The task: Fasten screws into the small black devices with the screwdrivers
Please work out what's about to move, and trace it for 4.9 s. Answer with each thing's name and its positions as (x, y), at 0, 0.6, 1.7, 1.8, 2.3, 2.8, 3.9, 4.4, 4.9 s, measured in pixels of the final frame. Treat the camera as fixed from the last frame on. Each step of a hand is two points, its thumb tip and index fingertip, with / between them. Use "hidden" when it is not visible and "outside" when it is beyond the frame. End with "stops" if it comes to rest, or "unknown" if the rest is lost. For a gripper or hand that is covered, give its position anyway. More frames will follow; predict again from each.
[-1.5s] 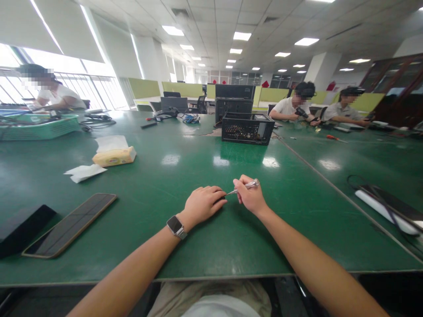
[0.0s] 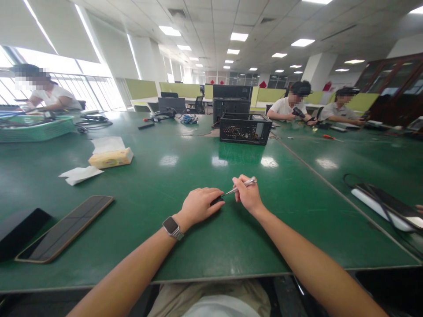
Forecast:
slim silver screwdriver: (239, 188) (238, 189) (240, 192) (238, 194) (239, 190) (237, 190) (238, 189) (231, 195) (235, 189)
right hand: (234, 178)/(237, 190) (229, 181)/(234, 190) (243, 185)/(248, 193) (241, 187)/(245, 195) (245, 182)/(251, 189) (241, 179)/(244, 186) (241, 179)/(248, 188) (226, 190)/(230, 198) (236, 179)/(240, 184)

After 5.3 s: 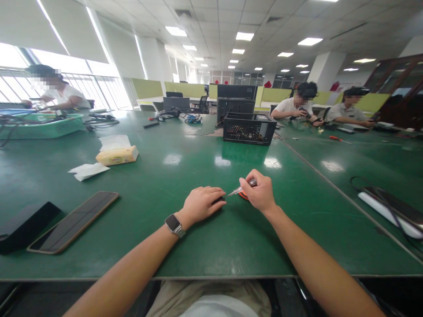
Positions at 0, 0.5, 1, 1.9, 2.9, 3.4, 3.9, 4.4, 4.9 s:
slim silver screwdriver: (242, 188) (242, 188) (241, 189) (239, 187) (235, 194) (237, 192) (234, 194) (236, 195) (232, 196)
left hand: (225, 203)/(226, 196) (225, 203)/(226, 195) (225, 203)/(226, 195) (226, 203)/(226, 195) (221, 202)/(217, 191) stops
right hand: (242, 180)/(247, 187) (242, 180)/(247, 188) (243, 179)/(248, 187) (239, 180)/(244, 186) (240, 186)/(242, 194) (241, 185)/(244, 194) (238, 185)/(241, 195) (241, 188)/(243, 194) (232, 187)/(238, 194)

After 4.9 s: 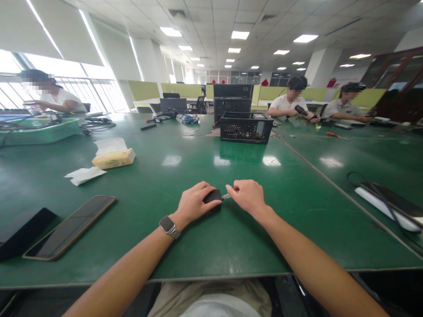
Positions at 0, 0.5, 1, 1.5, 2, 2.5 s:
right hand: (228, 187)/(235, 194) (235, 186)/(240, 195) (230, 188)/(238, 196) (237, 187)/(245, 196) (238, 184)/(245, 194) (234, 187)/(240, 195)

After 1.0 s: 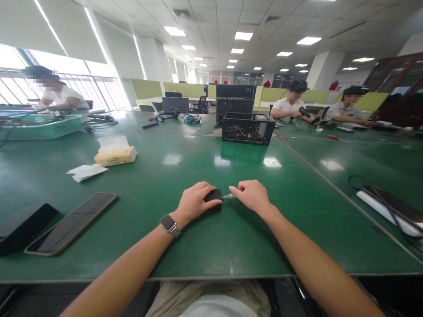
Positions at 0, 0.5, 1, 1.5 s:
right hand: (232, 188)/(240, 197) (239, 187)/(247, 197) (241, 185)/(248, 194) (236, 187)/(242, 196)

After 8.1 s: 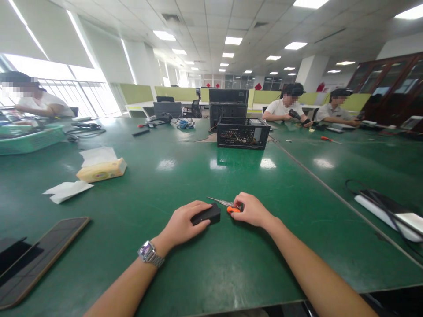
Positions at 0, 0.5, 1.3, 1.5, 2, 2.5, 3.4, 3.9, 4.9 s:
orange and black screwdriver: (235, 210) (247, 209) (257, 199) (255, 201) (249, 199) (250, 201) (244, 194) (227, 191) (230, 182)
small black box device: (205, 216) (206, 217) (224, 227) (223, 225) (221, 225) (223, 228) (224, 227) (220, 222) (220, 216)
left hand: (207, 221)/(212, 208) (209, 222)/(213, 209) (229, 234)/(236, 218) (228, 231)/(230, 219) (225, 231)/(227, 220) (229, 235)/(232, 222) (230, 233)/(233, 221) (225, 228)/(228, 217) (226, 223)/(227, 212)
right hand: (234, 215)/(236, 211) (237, 196)/(238, 203) (264, 181)/(261, 194) (261, 183)/(259, 194) (255, 183)/(255, 193) (254, 185)/(254, 196) (243, 179)/(246, 188) (222, 181)/(228, 187) (221, 171)/(231, 178)

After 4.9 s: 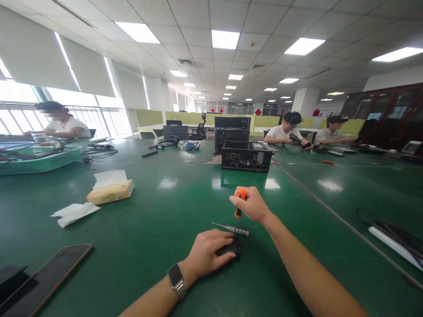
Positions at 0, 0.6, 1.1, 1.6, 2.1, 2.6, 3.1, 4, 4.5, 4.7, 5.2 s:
right hand: (230, 199)/(239, 206) (224, 205)/(234, 211) (229, 197)/(237, 208) (235, 197)/(231, 198) (237, 198)/(228, 194) (234, 200)/(231, 196) (234, 200)/(228, 196) (234, 204)/(227, 201) (238, 204)/(228, 203) stops

